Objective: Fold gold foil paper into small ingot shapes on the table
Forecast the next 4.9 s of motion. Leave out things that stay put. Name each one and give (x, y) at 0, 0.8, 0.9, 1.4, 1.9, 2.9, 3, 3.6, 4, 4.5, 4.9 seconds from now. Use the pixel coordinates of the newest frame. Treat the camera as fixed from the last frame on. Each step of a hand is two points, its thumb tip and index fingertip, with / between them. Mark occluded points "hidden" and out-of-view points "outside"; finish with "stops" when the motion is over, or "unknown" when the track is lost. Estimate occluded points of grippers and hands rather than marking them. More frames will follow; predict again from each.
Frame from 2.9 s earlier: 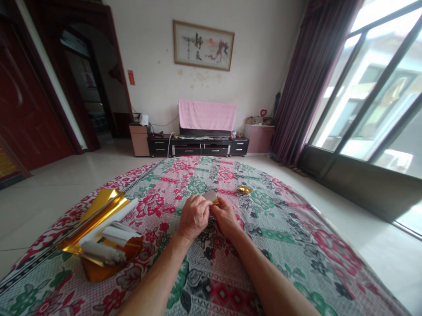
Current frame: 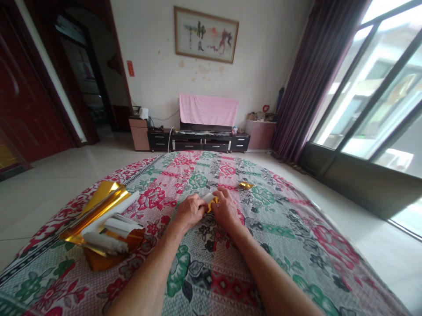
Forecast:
right hand: (215, 203)/(211, 196) (211, 211)/(206, 212) (211, 210)/(206, 212) (210, 206)/(209, 210) (212, 206)/(210, 210) (210, 205)/(209, 208) (211, 205)/(209, 209) (213, 207)/(210, 210) (213, 207)/(209, 208) stops

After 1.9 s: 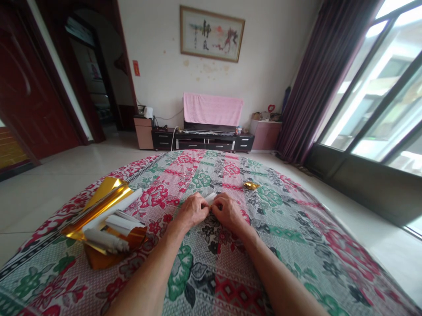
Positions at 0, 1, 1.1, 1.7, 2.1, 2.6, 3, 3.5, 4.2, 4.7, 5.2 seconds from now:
right hand: (216, 206)/(214, 210) (214, 205)/(213, 208) (215, 205)/(213, 208) (217, 207)/(214, 210) (217, 207)/(213, 207) (216, 207)/(210, 208) (215, 205)/(211, 208) (215, 205)/(213, 206) (220, 208)/(213, 208) (223, 211)/(213, 210) (217, 211)/(210, 211)

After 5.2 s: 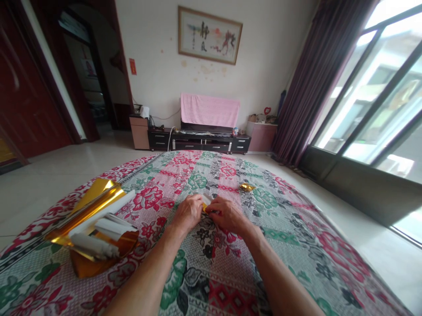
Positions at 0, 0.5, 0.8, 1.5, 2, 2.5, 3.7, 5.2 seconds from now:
right hand: (212, 214)/(205, 214) (209, 211)/(207, 215) (210, 208)/(209, 213) (211, 208)/(210, 213) (218, 209)/(210, 210) (219, 211)/(210, 212) (218, 211)/(208, 211) (219, 203)/(214, 199)

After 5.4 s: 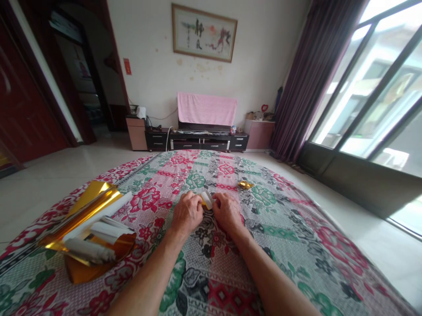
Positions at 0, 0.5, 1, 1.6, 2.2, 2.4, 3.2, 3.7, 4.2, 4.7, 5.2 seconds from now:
left hand: (199, 204)/(202, 205) (205, 208)/(207, 210) (205, 208)/(209, 210) (200, 205)/(205, 206) stops
right hand: (217, 203)/(212, 199) (217, 203)/(213, 199) (219, 205)/(213, 202) (211, 208)/(207, 209) (209, 210)/(205, 212) (208, 210)/(207, 213) (211, 204)/(210, 208) stops

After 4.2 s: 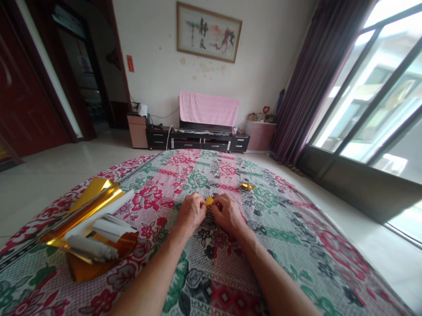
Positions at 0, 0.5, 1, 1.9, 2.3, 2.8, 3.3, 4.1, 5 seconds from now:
right hand: (215, 205)/(213, 208) (214, 205)/(213, 210) (215, 205)/(214, 211) (215, 205)/(214, 211) (220, 203)/(215, 204) (225, 204)/(217, 205) (218, 212)/(205, 207) (222, 207)/(213, 207) (221, 201)/(216, 203)

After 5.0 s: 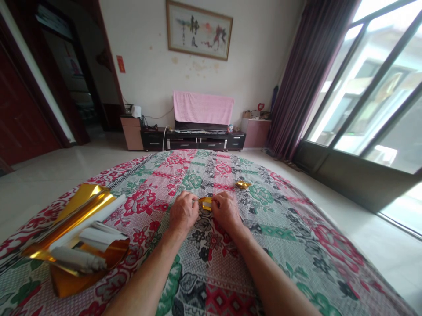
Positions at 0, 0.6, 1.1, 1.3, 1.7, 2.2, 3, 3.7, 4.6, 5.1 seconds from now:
left hand: (195, 201)/(197, 202) (200, 205)/(204, 207) (202, 204)/(204, 208) (201, 205)/(204, 208) (201, 204)/(203, 207) (199, 207)/(204, 206) (201, 208)/(205, 209) (206, 206)/(208, 211) (203, 205)/(204, 210) (203, 204)/(205, 208)
right hand: (215, 201)/(210, 204) (217, 207)/(208, 208) (214, 212)/(206, 211) (214, 214)/(206, 213) (211, 214)/(206, 214) (212, 210)/(207, 212) (212, 210)/(207, 212) (220, 206)/(212, 208) (217, 207)/(214, 209) (217, 207)/(214, 209)

